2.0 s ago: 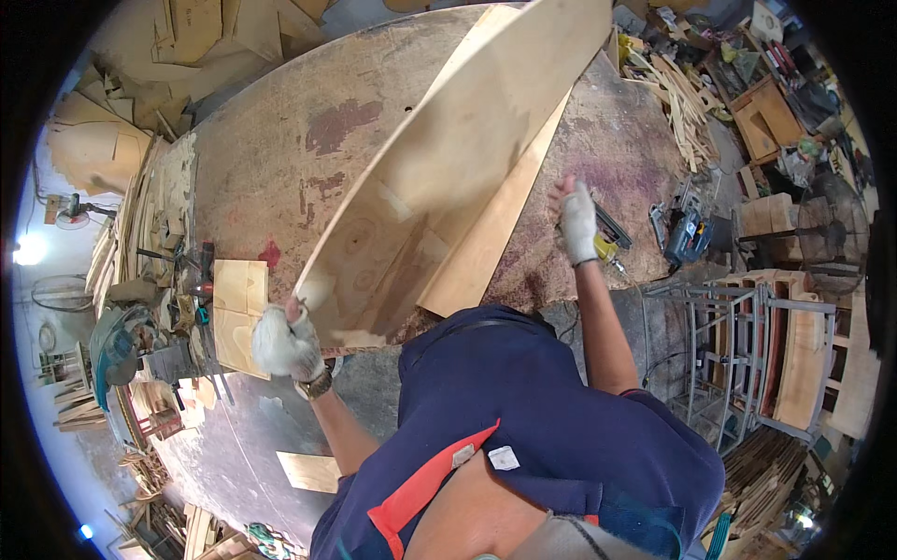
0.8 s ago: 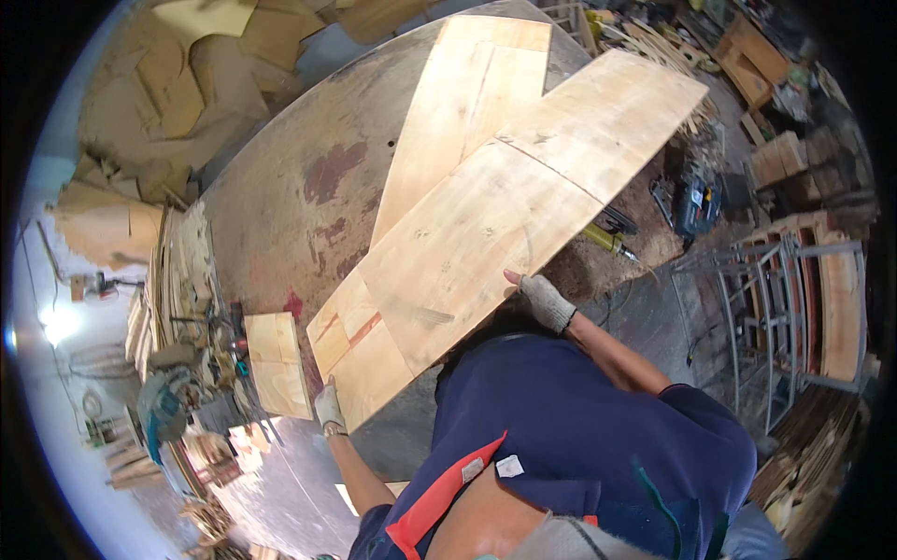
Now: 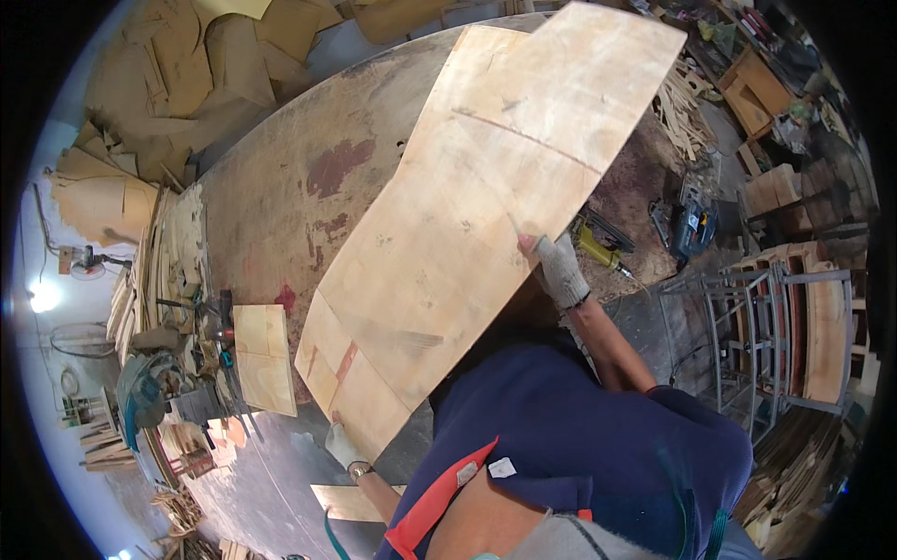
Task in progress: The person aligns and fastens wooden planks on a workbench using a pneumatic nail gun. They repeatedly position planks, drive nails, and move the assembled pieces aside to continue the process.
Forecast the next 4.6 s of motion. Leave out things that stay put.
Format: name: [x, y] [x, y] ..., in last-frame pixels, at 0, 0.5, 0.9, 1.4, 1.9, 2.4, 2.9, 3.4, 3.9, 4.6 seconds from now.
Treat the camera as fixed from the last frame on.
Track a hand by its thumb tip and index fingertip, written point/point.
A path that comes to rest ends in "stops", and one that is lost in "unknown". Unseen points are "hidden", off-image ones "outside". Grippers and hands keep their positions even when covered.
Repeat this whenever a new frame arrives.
long joined plywood panel: [462, 231] [458, 211] [452, 214] [456, 212] [466, 212] [462, 213] [450, 218] [445, 211] [458, 184] [452, 182]
yellow pneumatic nail gun: [600, 242] [600, 242] [590, 231] [570, 253] [509, 298] [511, 299] [504, 292] [484, 284] [374, 241] [377, 242]
left hand: [332, 413]/[347, 419] [410, 369]/[387, 380] [447, 308]/[410, 300] [460, 238]/[429, 226] [462, 242]/[438, 228] [461, 241]/[437, 228] [399, 293]/[371, 303] [387, 329]/[383, 342] [399, 326]/[390, 346] [402, 325]/[392, 342]
right hand: [523, 237]/[522, 220] [573, 189]/[580, 171] [599, 258]/[602, 215] [566, 264]/[574, 252] [518, 316]/[513, 287] [518, 317]/[516, 287] [513, 309]/[516, 284] [495, 294]/[495, 272] [375, 237]/[383, 235] [382, 238]/[385, 233]

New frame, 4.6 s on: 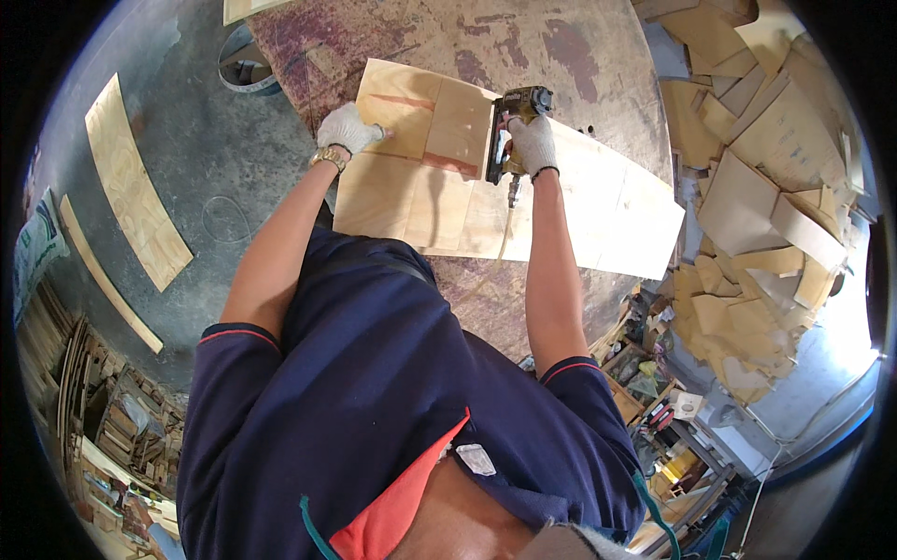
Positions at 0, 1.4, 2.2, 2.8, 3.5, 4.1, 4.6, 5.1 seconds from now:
long joined plywood panel: [561, 189] [553, 191] [540, 184] [532, 184] [530, 188] [530, 184] [531, 181] [551, 192]
yellow pneumatic nail gun: [514, 118] [502, 170] [491, 206] [482, 233] [473, 263] [472, 264] [481, 253] [507, 179]
right hand: [508, 116]/[510, 116] [493, 177]/[494, 173] [483, 219]/[485, 211] [474, 242]/[479, 236] [465, 275]/[470, 267] [461, 271]/[465, 270] [473, 257]/[477, 255] [497, 181]/[495, 184]

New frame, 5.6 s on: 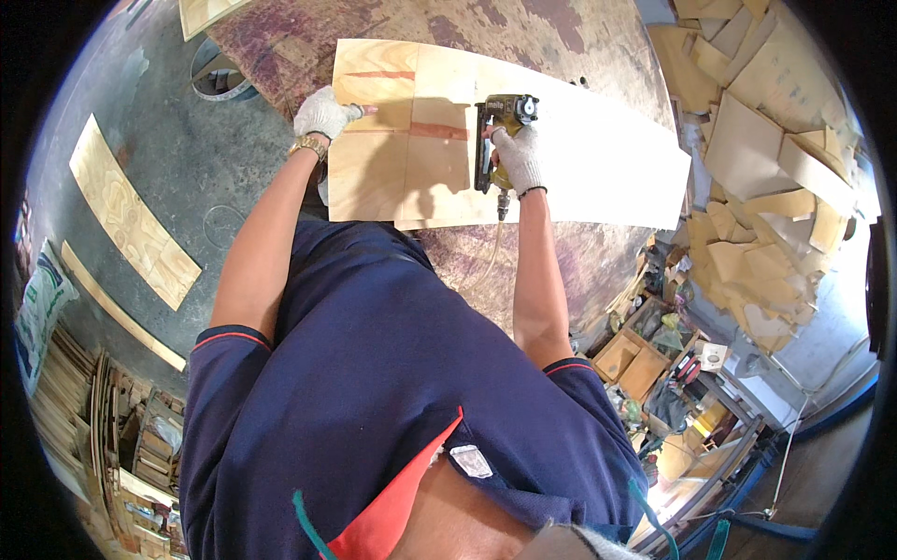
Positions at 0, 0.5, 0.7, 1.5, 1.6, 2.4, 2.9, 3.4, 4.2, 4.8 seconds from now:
long joined plywood panel: [554, 147] [559, 150] [560, 148] [569, 152] [568, 154] [513, 137] [494, 104] [457, 106] [275, 56] [151, 74]
yellow pneumatic nail gun: [502, 126] [503, 101] [503, 95] [507, 75] [513, 89] [514, 255] [613, 197] stops
left hand: [375, 108]/[340, 99] [375, 109]/[347, 99] [380, 109]/[351, 98] [378, 107]/[352, 97] [378, 107]/[352, 98] [340, 121]/[324, 122] [316, 142]/[314, 133] [211, 232]/[213, 247] [288, 360]/[302, 354] [228, 322]/[228, 341]
right hand: [490, 129]/[488, 136] [496, 103]/[490, 105] [496, 97]/[492, 101] [502, 75]/[499, 79] [509, 86]/[507, 88] [524, 249]/[546, 254] [575, 232]/[564, 218] [549, 198]/[559, 182] [343, 25]/[332, 0] unknown

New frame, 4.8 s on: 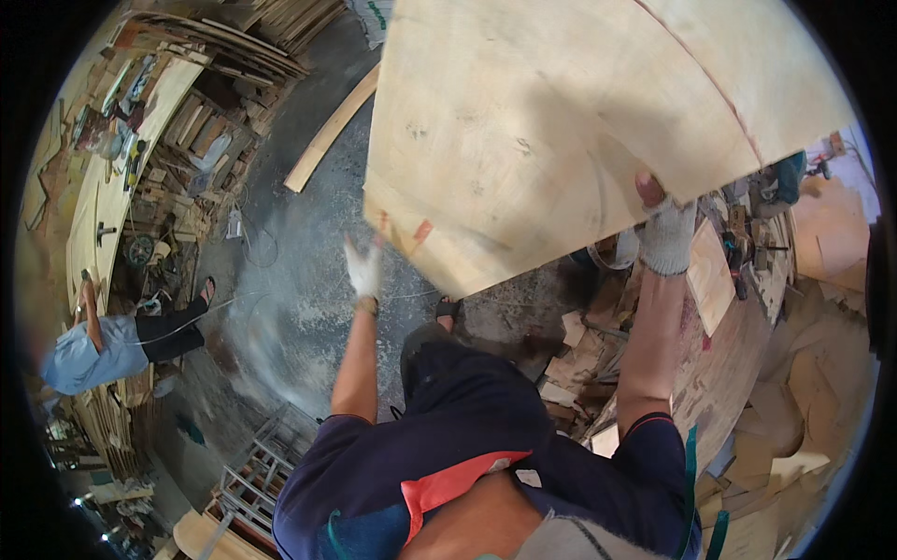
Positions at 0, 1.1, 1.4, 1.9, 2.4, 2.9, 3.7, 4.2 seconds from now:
long joined plywood panel: [547, 126] [414, 241] [409, 136] [720, 298] stops
tapered plywood sheet: [605, 441] [605, 441] [605, 441] [605, 441] [605, 441] [664, 536] [671, 498] [667, 483]
left hand: [372, 240]/[341, 236] [328, 367]/[355, 334] [405, 211]/[426, 207] [394, 357]/[386, 351] [477, 268]/[463, 261] [616, 396]/[610, 389] [630, 424]/[622, 414] [651, 394]/[644, 395]
right hand: [633, 170]/[648, 144] [393, 223]/[409, 187] [411, 115]/[405, 74] [531, 413]/[538, 416] [548, 419]/[548, 421] [583, 440]/[579, 435] [593, 463]/[585, 460] [597, 443]/[588, 438]

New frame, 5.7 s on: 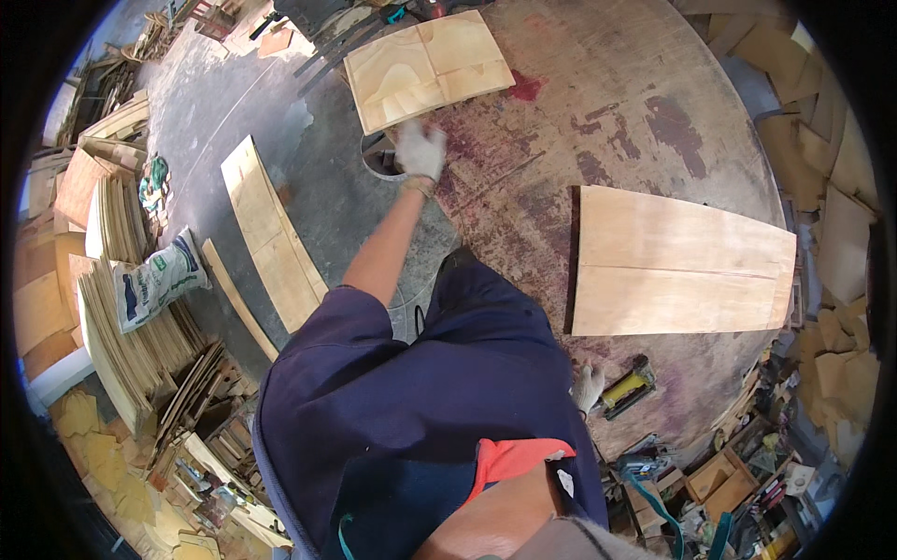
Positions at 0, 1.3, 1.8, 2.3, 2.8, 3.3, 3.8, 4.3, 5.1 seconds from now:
tapered plywood sheet: [684, 266] [684, 274] [696, 307] [724, 318] [720, 308] stops
tapered plywood sheet: [680, 266] [685, 280] [646, 301] [646, 301] [646, 301] [646, 301] [646, 301] [646, 301] hidden
small patched plywood panel: [428, 67] [499, 110] [521, 141] [521, 141] [513, 132] [536, 151] [585, 248] [583, 267] [591, 266]
left hand: [438, 130]/[426, 132] [482, 155]/[487, 158] [570, 221]/[553, 219] [652, 257]/[640, 250] [464, 156]/[434, 139] [477, 158]/[473, 171] [526, 270]/[503, 277] [520, 218]/[506, 223] [528, 215]/[522, 217]
right hand: [589, 357]/[586, 362] [588, 320]/[572, 319] [570, 355]/[552, 364] [637, 363]/[626, 352] [593, 320]/[579, 327] [564, 271]/[554, 280] [570, 298]/[562, 302] [570, 325]/[573, 328] [597, 316]/[597, 317]

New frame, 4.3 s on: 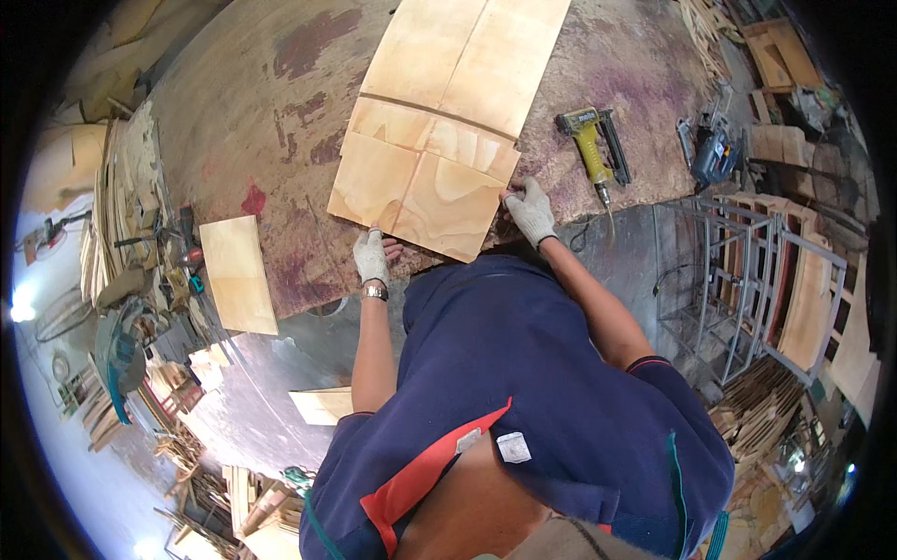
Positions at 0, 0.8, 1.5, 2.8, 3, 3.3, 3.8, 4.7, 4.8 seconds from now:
yellow pneumatic nail gun: [593, 146] [593, 146] [593, 146] [593, 146] [589, 135] [577, 124] [551, 132] [501, 100] [489, 95]
left hand: [375, 220]/[381, 231] [375, 212]/[378, 215] [369, 98]/[359, 93] [462, 124]/[403, 96] stops
right hand: [501, 193]/[511, 186] [501, 158]/[505, 157] [503, 158]/[508, 163] [559, 156]/[570, 141] [590, 167]/[612, 134] [581, 155]/[596, 114] [562, 147]/[554, 122] [509, 109]/[510, 98] [497, 105]/[498, 94]

